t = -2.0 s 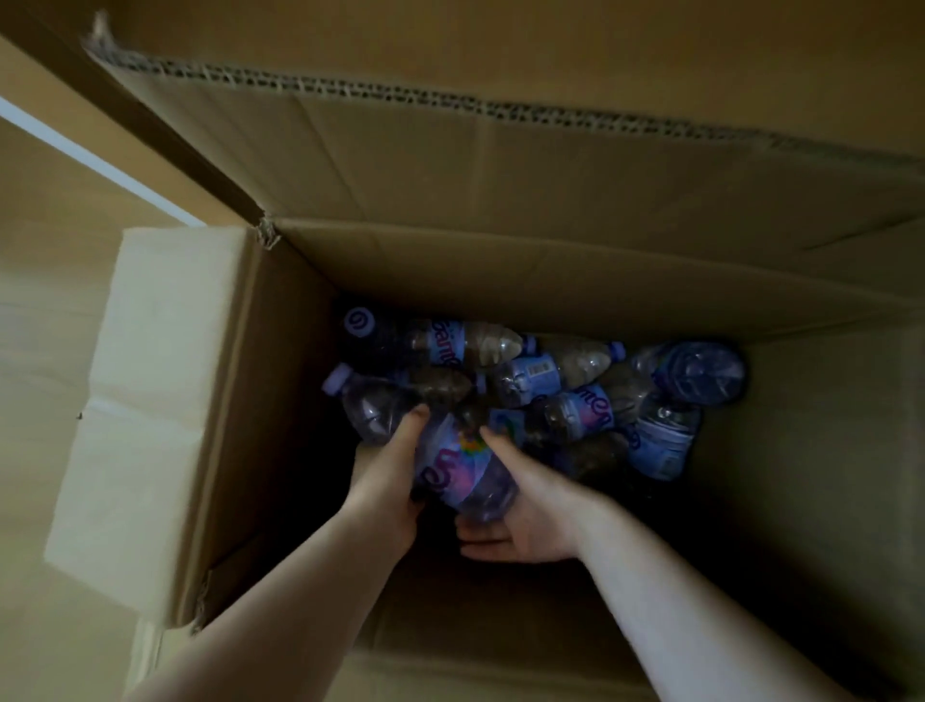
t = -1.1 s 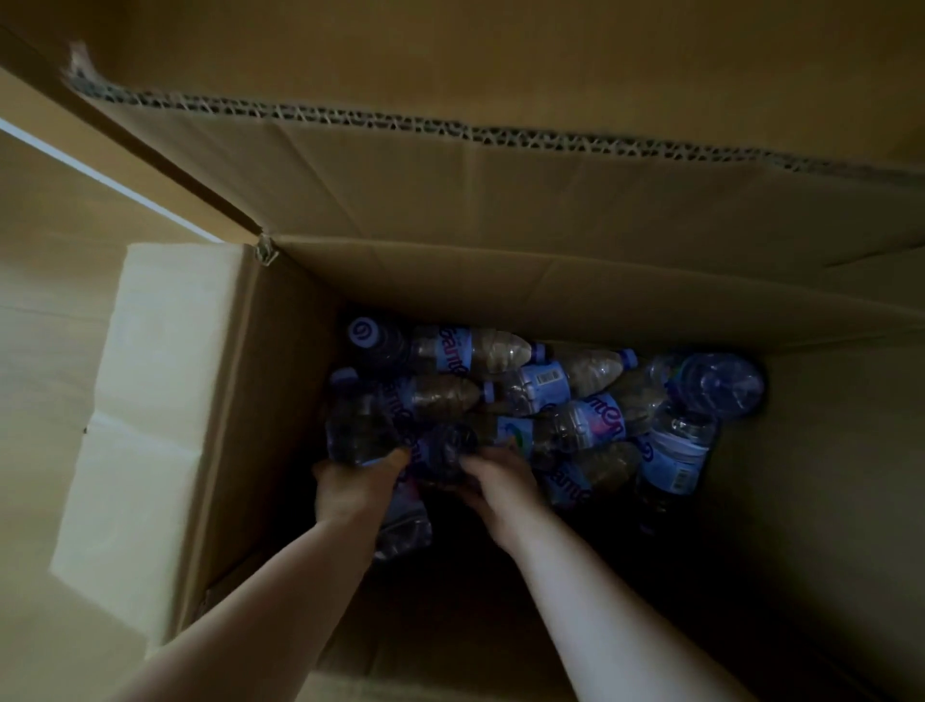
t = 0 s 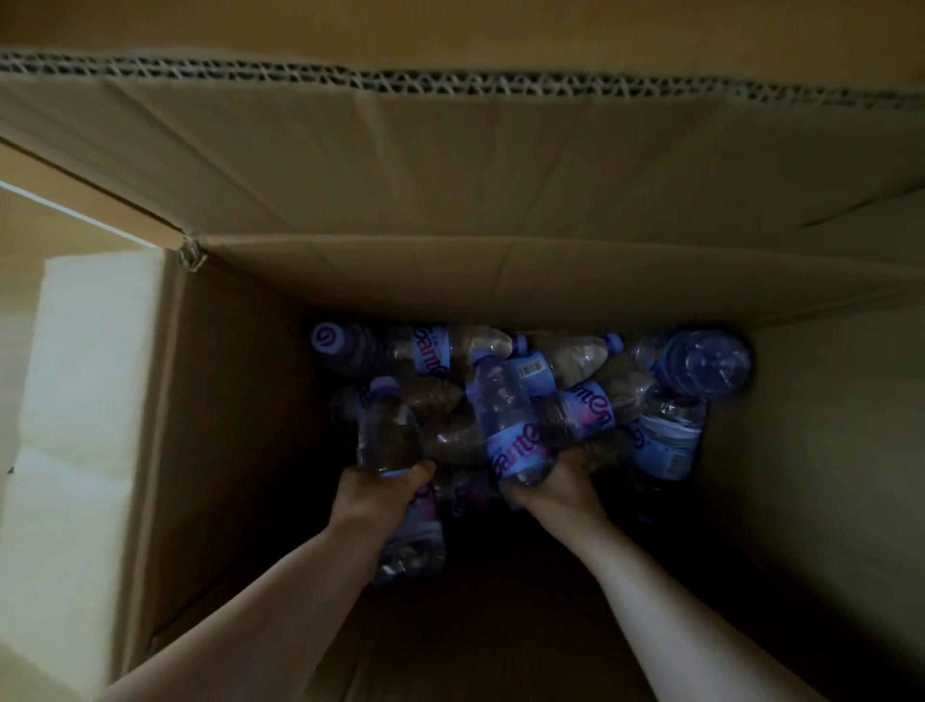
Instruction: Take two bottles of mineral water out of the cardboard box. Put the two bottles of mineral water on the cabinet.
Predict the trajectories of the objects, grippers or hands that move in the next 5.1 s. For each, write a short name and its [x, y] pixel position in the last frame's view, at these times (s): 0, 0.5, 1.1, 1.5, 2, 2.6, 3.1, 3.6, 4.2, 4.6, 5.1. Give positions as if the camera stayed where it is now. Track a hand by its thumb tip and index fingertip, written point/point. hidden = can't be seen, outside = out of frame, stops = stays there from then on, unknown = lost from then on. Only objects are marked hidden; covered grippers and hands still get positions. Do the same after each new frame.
clear water bottle with blue cap: [399, 485] [386, 477] [366, 496] outside hidden hidden hidden hidden hidden hidden hidden
clear water bottle with blue cap: [509, 423] [495, 422] [476, 460] [366, 681] hidden hidden hidden hidden hidden hidden hidden
left hand: [436, 462]/[415, 474] [420, 455]/[399, 466] [419, 485]/[381, 481] outside/[108, 654] unknown
right hand: [500, 490]/[533, 464] [474, 463]/[530, 405] [446, 450]/[476, 438] outside/[372, 591] unknown

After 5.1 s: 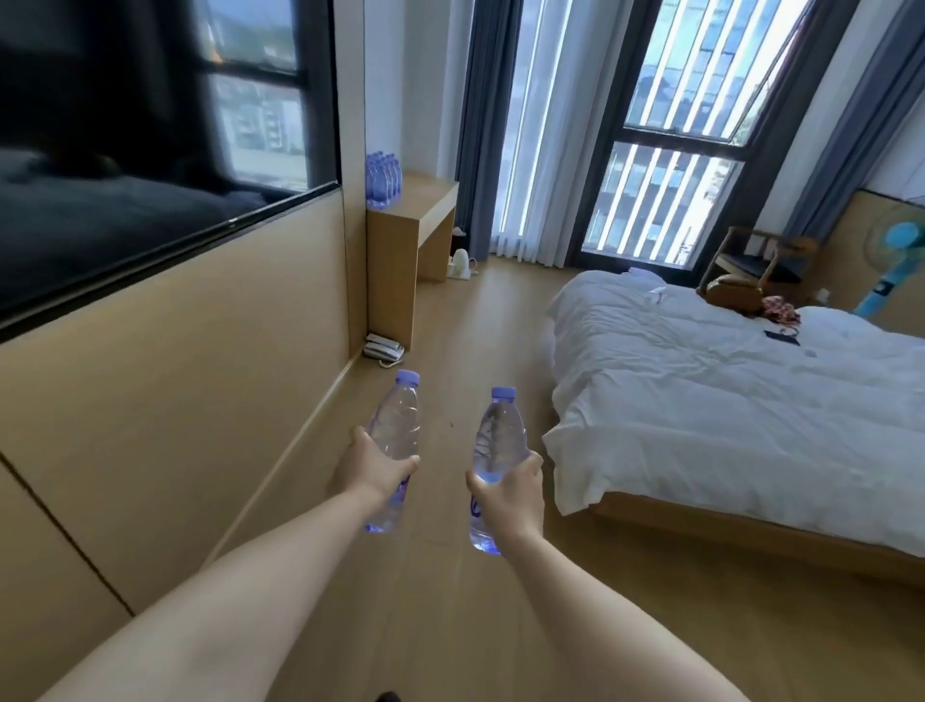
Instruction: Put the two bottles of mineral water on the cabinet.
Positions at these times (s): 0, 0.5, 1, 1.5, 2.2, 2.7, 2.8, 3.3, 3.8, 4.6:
clear water bottle with blue cap: [392, 453] [422, 308] [450, 243] [461, 210] [473, 188] [446, 182] [440, 177] [422, 177] [412, 174] [405, 175]
clear water bottle with blue cap: [496, 472] [489, 323] [503, 246] [496, 218] [495, 192] [462, 185] [456, 180] [432, 178] [416, 174] [411, 172]
left hand: [419, 456]/[376, 442] [440, 313]/[410, 310] [460, 248]/[439, 245] [469, 213]/[453, 212] [479, 191]/[466, 191] [450, 185]/[438, 184] [444, 180]/[432, 179] [426, 178]/[415, 178] [416, 178]/[406, 176] [410, 181]/[403, 178]
right hand: [471, 469]/[515, 453] [473, 318]/[499, 319] [493, 243]/[508, 244] [487, 216]/[500, 217] [489, 192]/[498, 190] [457, 185]/[463, 184] [450, 180]/[457, 178] [429, 175]/[429, 178] [419, 175]/[410, 174] [414, 173]/[406, 173]

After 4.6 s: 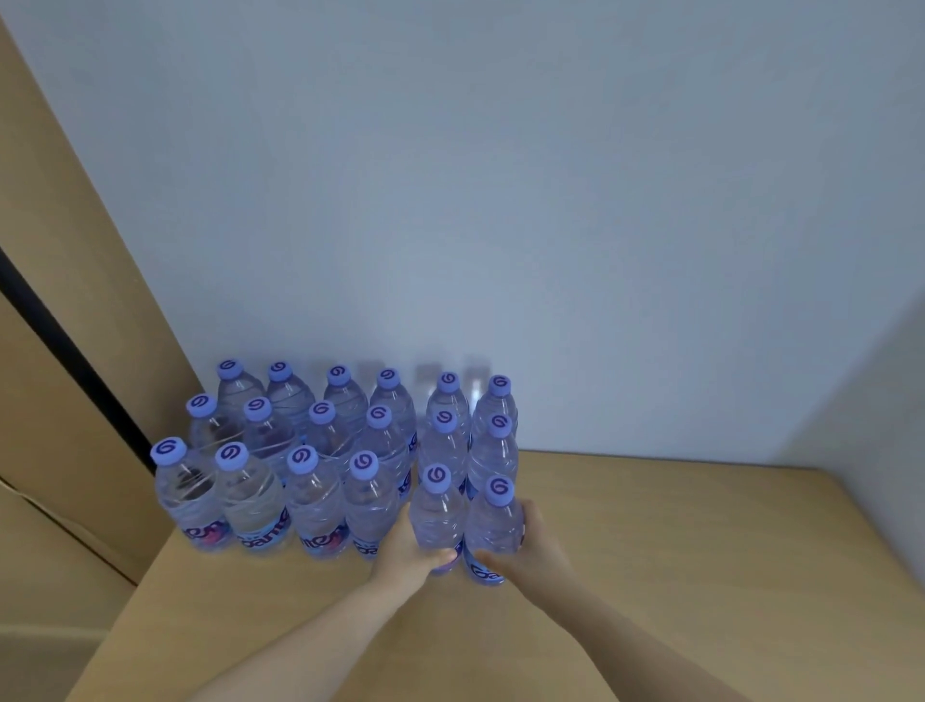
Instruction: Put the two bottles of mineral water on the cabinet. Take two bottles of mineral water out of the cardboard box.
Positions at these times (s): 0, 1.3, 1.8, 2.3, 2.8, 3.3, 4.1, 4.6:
left hand: [455, 555]/[453, 520] [377, 584]/[377, 583] outside outside unknown
right hand: [477, 551]/[496, 514] [474, 602]/[473, 609] [195, 701]/outside outside outside outside outside outside

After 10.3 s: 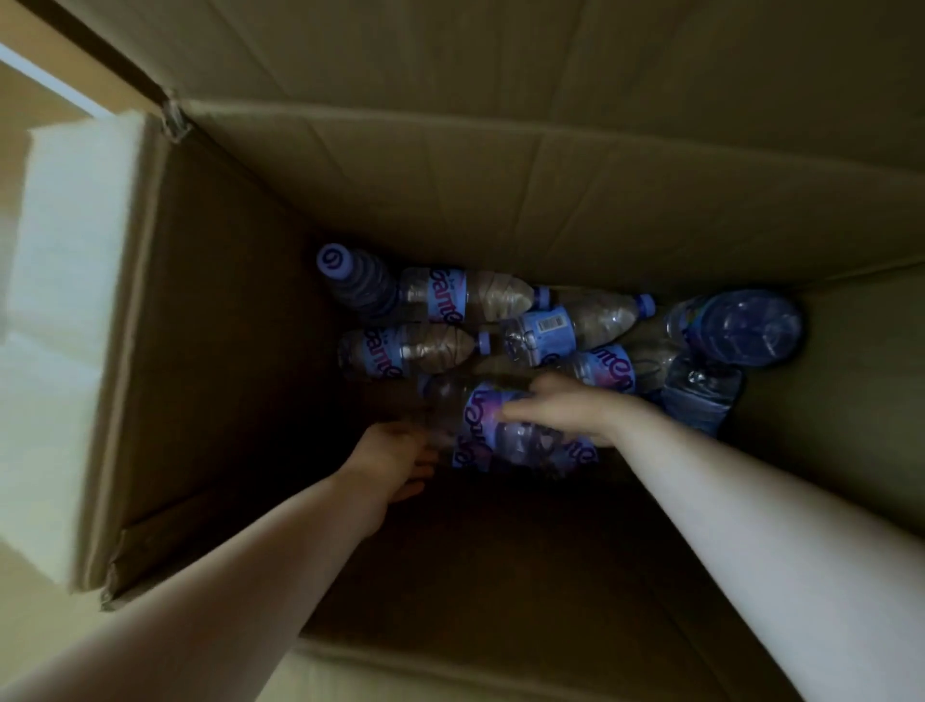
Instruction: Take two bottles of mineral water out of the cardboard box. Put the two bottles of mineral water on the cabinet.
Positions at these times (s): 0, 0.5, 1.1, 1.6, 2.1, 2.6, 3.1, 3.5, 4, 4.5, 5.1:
clear water bottle with blue cap: [491, 417] [434, 394] [368, 407] [378, 402] [386, 397] [462, 422] [462, 419] [454, 418] [430, 416] [292, 500] hidden
clear water bottle with blue cap: [470, 456] [470, 456] [470, 456] [461, 443] [507, 437] [558, 423] [559, 424] [536, 414] [542, 442] [525, 439] hidden
left hand: [428, 433]/[440, 437] [470, 371]/[433, 382] [409, 396]/[341, 393] [414, 393]/[365, 384] [427, 390]/[381, 374] [501, 414]/[452, 404] [498, 412]/[447, 399] [488, 413]/[437, 393] [463, 411]/[418, 395] [371, 473]/[262, 448] unknown
right hand: [490, 416]/[504, 406] [450, 479]/[441, 440] [500, 451]/[497, 423] [482, 464]/[476, 414] [517, 465]/[516, 420] [558, 469]/[555, 428] [583, 458]/[599, 400] [532, 416]/[550, 389] [516, 458]/[559, 400] [438, 453]/[502, 410] unknown

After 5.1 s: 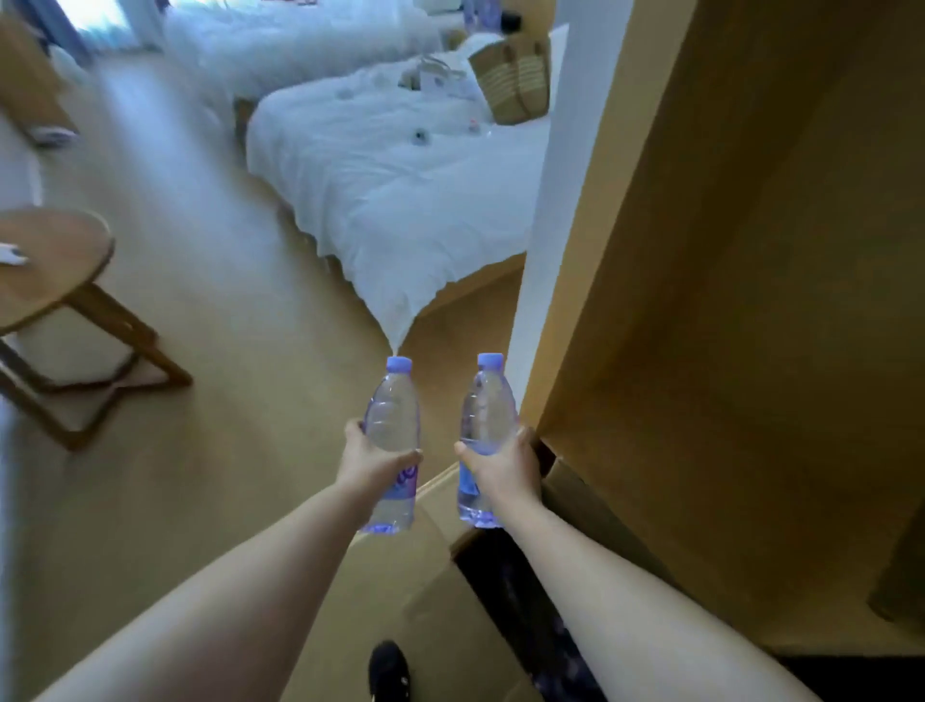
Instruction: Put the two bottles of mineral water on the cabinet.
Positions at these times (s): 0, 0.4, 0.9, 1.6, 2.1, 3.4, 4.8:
clear water bottle with blue cap: [390, 447] [200, 353] [56, 224] [63, 100] [21, 55] outside outside
clear water bottle with blue cap: [487, 441] [320, 343] [173, 214] [138, 88] [94, 56] outside outside
left hand: [422, 452]/[378, 427] [237, 351]/[183, 328] [88, 216]/[37, 207] [85, 88]/[47, 93] [43, 50]/[9, 48] outside outside
right hand: [453, 443]/[499, 433] [278, 344]/[337, 333] [130, 212]/[189, 205] [113, 89]/[144, 80] [68, 51]/[100, 48] outside outside

